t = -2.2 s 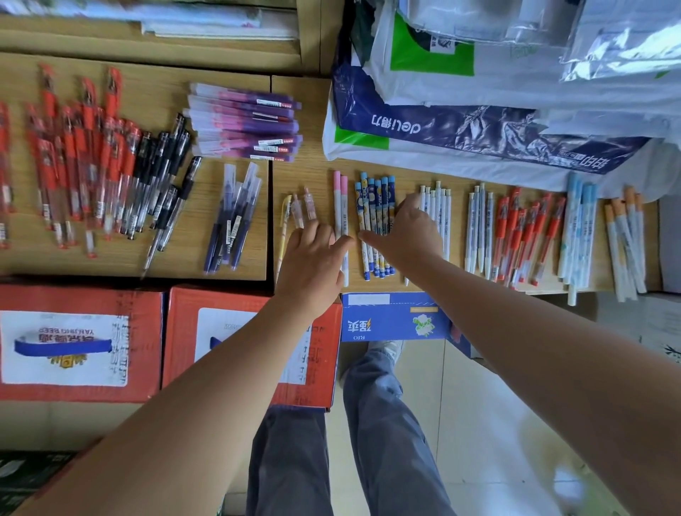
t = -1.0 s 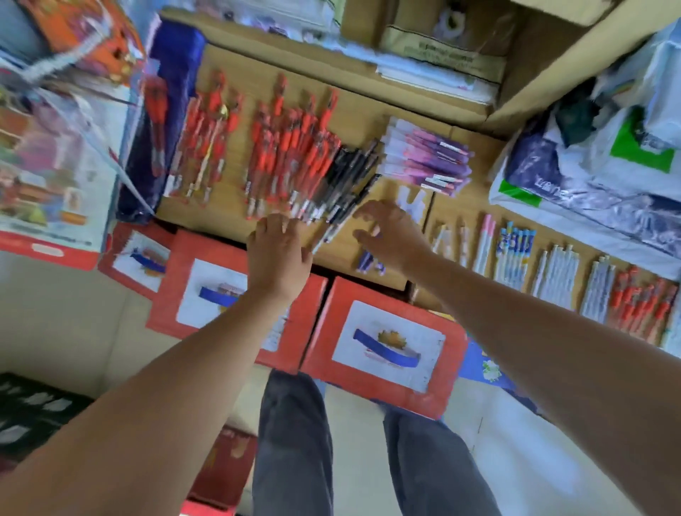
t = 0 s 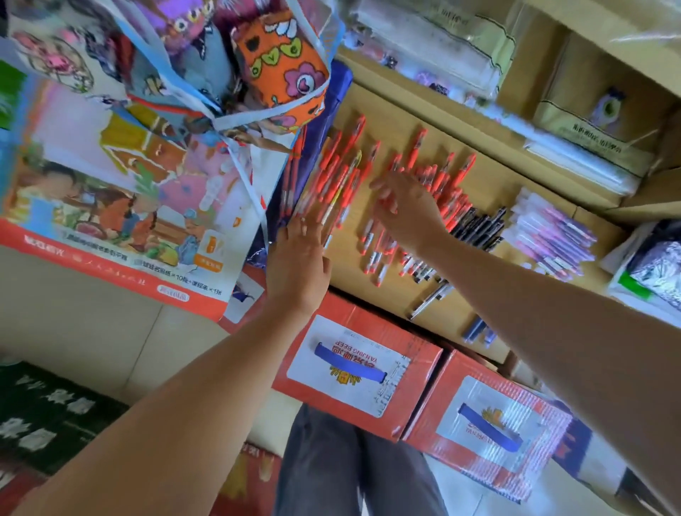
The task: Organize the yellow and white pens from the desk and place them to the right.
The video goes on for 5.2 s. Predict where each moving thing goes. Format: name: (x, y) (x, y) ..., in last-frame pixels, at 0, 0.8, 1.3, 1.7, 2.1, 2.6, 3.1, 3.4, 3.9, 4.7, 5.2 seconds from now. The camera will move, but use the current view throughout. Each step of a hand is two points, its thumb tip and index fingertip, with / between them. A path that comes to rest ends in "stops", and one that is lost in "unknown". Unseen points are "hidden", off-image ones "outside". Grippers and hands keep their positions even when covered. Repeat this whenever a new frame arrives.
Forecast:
yellow patterned pen: (340, 186) (340, 186) (318, 200) (304, 220) (298, 229) (294, 226) (302, 228) (310, 224) (382, 206) (529, 313) (547, 343)
white pen with orange cap: (306, 191) (306, 191) (306, 191) (306, 191) (306, 191) (306, 191) (304, 194) (312, 193) (409, 231) (533, 312) (536, 301)
left hand: (318, 252)/(316, 213) (317, 245)/(317, 229) (312, 225)/(308, 240) (299, 245)/(295, 255) (292, 254)/(291, 258) (290, 253)/(287, 260) (296, 254)/(294, 254) (299, 250)/(297, 255) (371, 238)/(363, 255) (502, 334)/(494, 347) (513, 337)/(518, 332)
right hand: (378, 200)/(373, 185) (341, 169)/(349, 165) (330, 155)/(321, 150) (325, 177)/(301, 152) (338, 198)/(325, 171) (317, 163)/(332, 130) (315, 171)/(332, 148) (340, 146)/(345, 144) (438, 174)/(439, 187) (539, 301)/(531, 308) (563, 322)/(556, 326)

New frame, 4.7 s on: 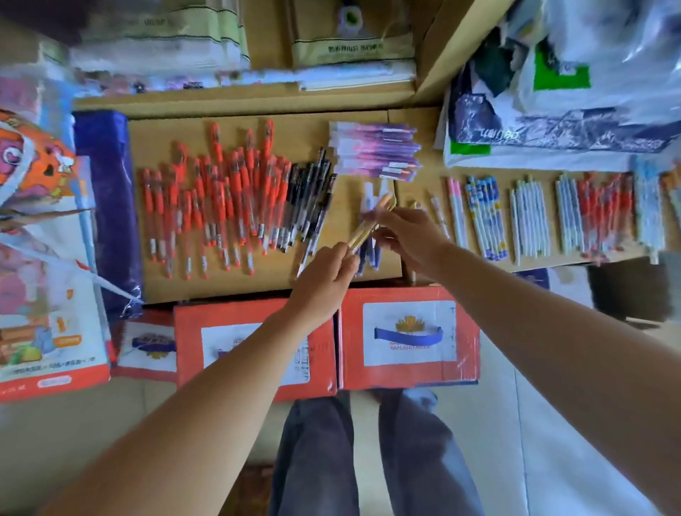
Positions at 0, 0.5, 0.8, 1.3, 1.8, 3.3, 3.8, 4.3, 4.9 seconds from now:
yellow patterned pen: (368, 226) (423, 240) (424, 244) (419, 242) (388, 238) (384, 222) stops
yellow patterned pen: (413, 242) (413, 242) (413, 242) (412, 243) (380, 241) (377, 226) stops
white pen with orange cap: (369, 223) (400, 209) (389, 201) (375, 204) (356, 206) (551, 217) outside outside outside
left hand: (355, 256)/(352, 271) (379, 252)/(387, 245) (385, 254)/(384, 238) (372, 256)/(373, 235) (356, 257)/(358, 237) (483, 247)/(476, 256) (621, 255)/(613, 255) (658, 242)/(662, 209) (658, 232)/(655, 209)
right hand: (373, 211)/(368, 221) (423, 215)/(422, 222) (417, 224)/(433, 229) (413, 226)/(425, 231) (378, 223)/(390, 222) (507, 219)/(510, 227) (651, 230)/(640, 230) outside outside

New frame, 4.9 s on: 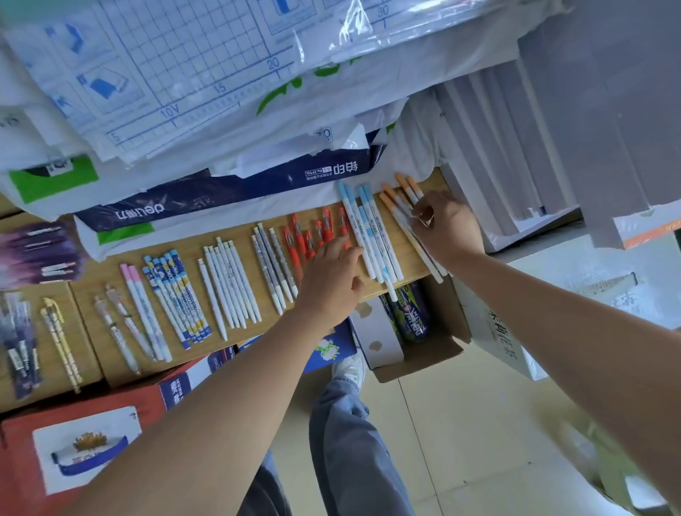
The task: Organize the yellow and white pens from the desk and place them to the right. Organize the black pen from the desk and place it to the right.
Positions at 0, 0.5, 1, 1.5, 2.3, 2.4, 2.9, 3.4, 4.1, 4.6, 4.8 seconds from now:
left hand: (357, 272)/(361, 241) (179, 308)/(191, 297) outside outside outside outside outside outside outside outside outside
right hand: (414, 219)/(417, 215) (195, 274)/(193, 266) outside outside outside outside outside outside outside/(1, 329) outside outside

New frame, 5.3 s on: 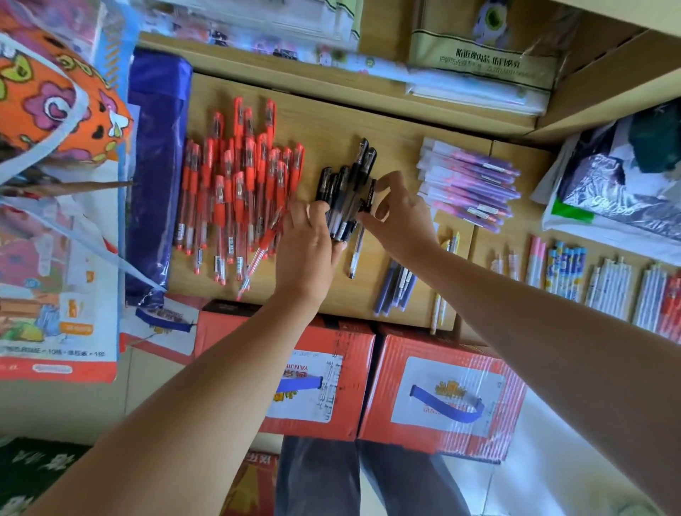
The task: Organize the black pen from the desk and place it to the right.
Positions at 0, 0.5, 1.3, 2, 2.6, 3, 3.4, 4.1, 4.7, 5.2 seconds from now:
bunch of black pens: (348, 200) (348, 197) (335, 211) (341, 217) stops
pair of clear pale pink pens: (505, 264) (505, 264) (505, 264) (505, 264) (498, 291) (493, 294) (493, 295) (492, 293) (491, 287) (491, 287)
pair of white pens with pink caps: (535, 262) (535, 262) (535, 262) (535, 262) (535, 262) (539, 269) (527, 275) (530, 286) stops
bunch of blue patterned pens: (565, 270) (565, 270) (565, 270) (565, 270) (565, 270) (565, 270) (565, 270) (562, 278) (566, 286) (566, 286)
bunch of white pens: (610, 287) (610, 287) (610, 287) (610, 287) (610, 287) (610, 287) (610, 287) (610, 287) (609, 293) (619, 300)
left hand: (343, 241)/(321, 209) (331, 238)/(319, 198) (268, 197)/(253, 181) (405, 290)/(418, 246) (491, 299)/(494, 275) (492, 301)/(505, 268) (496, 298)/(505, 272) (497, 298)/(504, 277) (555, 304)/(571, 282) (582, 308)/(600, 287)
right hand: (360, 214)/(377, 191) (361, 185)/(388, 124) (352, 199)/(378, 156) (439, 256)/(458, 249) (504, 296)/(520, 292) (520, 296)/(522, 292) (519, 300)/(536, 290) (545, 299)/(576, 275) (584, 298)/(622, 280) (634, 304)/(660, 289)

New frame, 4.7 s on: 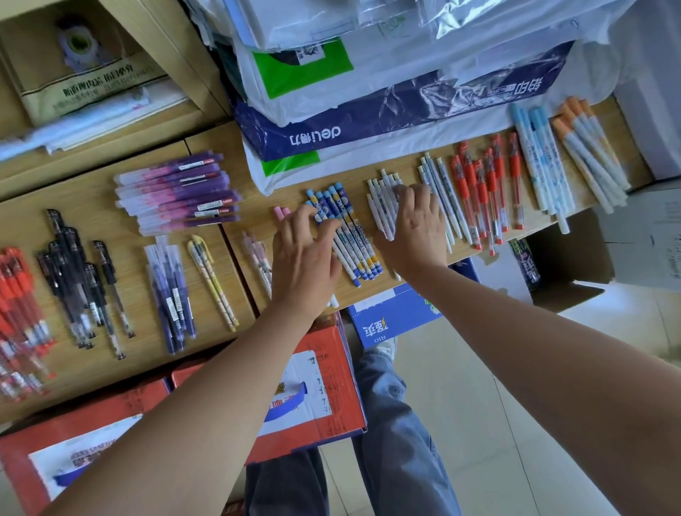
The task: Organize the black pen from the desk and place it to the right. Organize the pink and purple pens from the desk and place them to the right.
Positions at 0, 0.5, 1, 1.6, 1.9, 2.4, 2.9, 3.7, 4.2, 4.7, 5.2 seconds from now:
small bunch of red pens: (487, 191) (487, 191) (487, 191) (471, 191) (478, 183) (480, 175) (495, 176) (488, 187) (488, 187) (488, 187) (488, 172)
bunch of grey-white pens: (443, 199) (436, 182) (433, 188) stops
left hand: (326, 256)/(331, 226) (358, 244)/(364, 214) (376, 236)/(381, 209) (470, 209)/(466, 194) (473, 204)/(476, 182) (468, 210)/(473, 184) (424, 206)/(426, 187) (109, 347)/(108, 317) (80, 343)/(86, 319) (316, 280)/(326, 255) (435, 240)/(434, 200)
right hand: (372, 228)/(397, 191) (416, 209)/(436, 179) (431, 205)/(444, 177) (508, 200)/(512, 181) (475, 213)/(508, 175) (482, 216)/(518, 160) (455, 200)/(454, 163) (152, 315)/(140, 286) (137, 303)/(128, 290) (385, 233)/(377, 219) (479, 202)/(518, 160)

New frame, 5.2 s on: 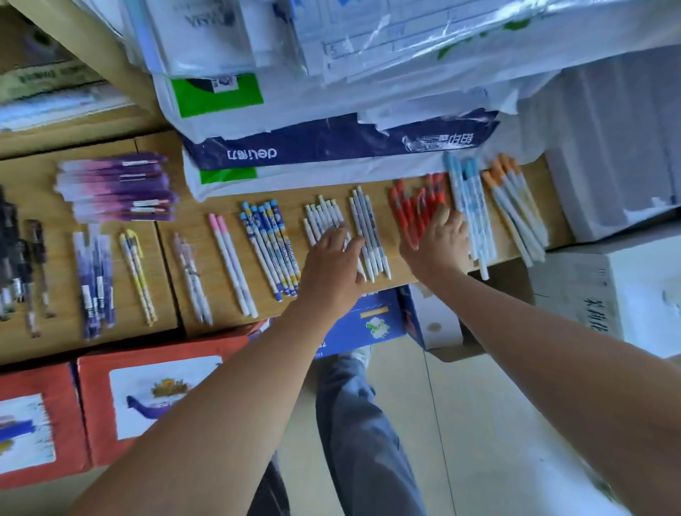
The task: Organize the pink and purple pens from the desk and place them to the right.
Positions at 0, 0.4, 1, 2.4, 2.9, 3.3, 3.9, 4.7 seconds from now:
small bunch of red pens: (419, 211) (408, 211) (339, 219) outside outside outside outside outside
left hand: (354, 267)/(360, 230) (356, 260)/(363, 229) (330, 193)/(301, 175) outside outside outside outside outside
right hand: (406, 238)/(445, 204) (400, 241)/(430, 212) (347, 243)/(347, 220) outside outside outside outside outside

